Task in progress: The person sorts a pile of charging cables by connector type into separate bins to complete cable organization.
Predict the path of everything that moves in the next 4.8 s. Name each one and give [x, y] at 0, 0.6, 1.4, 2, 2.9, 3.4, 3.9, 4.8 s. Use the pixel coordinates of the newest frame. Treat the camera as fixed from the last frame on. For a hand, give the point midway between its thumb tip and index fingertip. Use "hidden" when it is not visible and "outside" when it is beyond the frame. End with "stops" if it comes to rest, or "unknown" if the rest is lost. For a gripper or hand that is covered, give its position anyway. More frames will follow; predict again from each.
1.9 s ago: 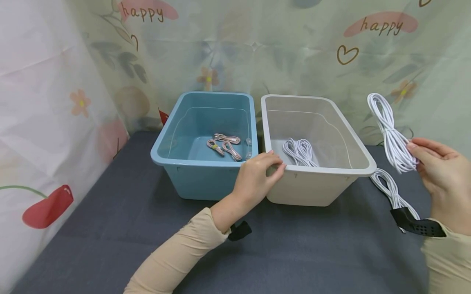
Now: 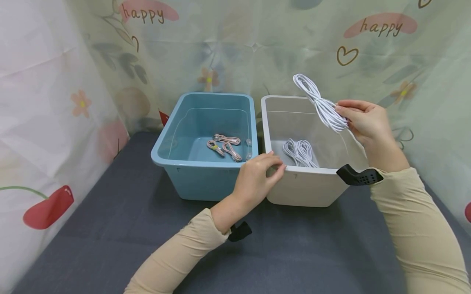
coiled white charging cable: [321, 104] [309, 106] [302, 110] [298, 113] [292, 117] [281, 153] stops
right hand: [331, 107] [319, 107] [311, 109] [307, 110] [301, 113] [295, 114] [298, 112] [320, 126]

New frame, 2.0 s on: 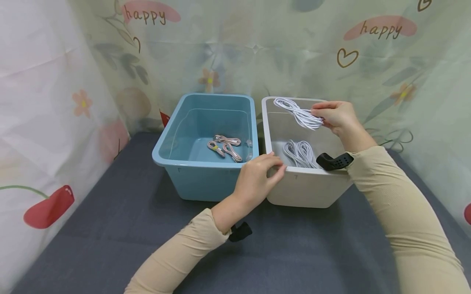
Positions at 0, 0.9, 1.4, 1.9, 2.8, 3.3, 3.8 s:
coiled white charging cable: [299, 114] [292, 118] [282, 153] stops
right hand: [308, 111] [301, 114] [295, 115] [298, 113] [320, 127] [337, 140] [362, 147]

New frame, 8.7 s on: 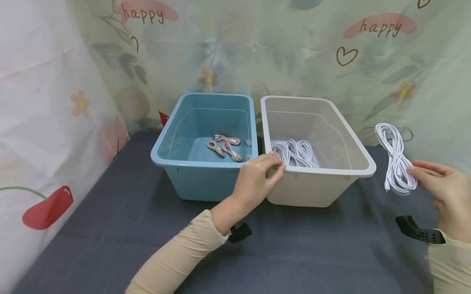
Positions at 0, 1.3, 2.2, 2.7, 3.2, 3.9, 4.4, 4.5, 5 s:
coiled white charging cable: hidden [393, 128] [371, 109] [354, 102] [340, 105] [326, 112] [322, 113] [322, 114] [323, 118]

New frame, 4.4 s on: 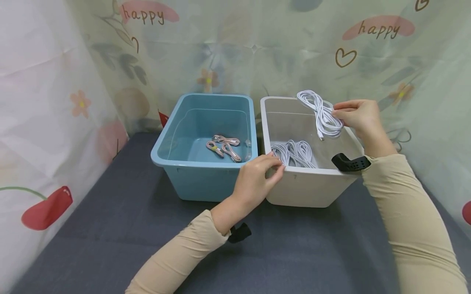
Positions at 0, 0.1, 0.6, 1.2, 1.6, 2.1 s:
coiled white charging cable: [321, 114] [321, 115] [322, 119] [310, 156] stops
right hand: [329, 112] [328, 113] [328, 115] [325, 119] [322, 115] [319, 112]

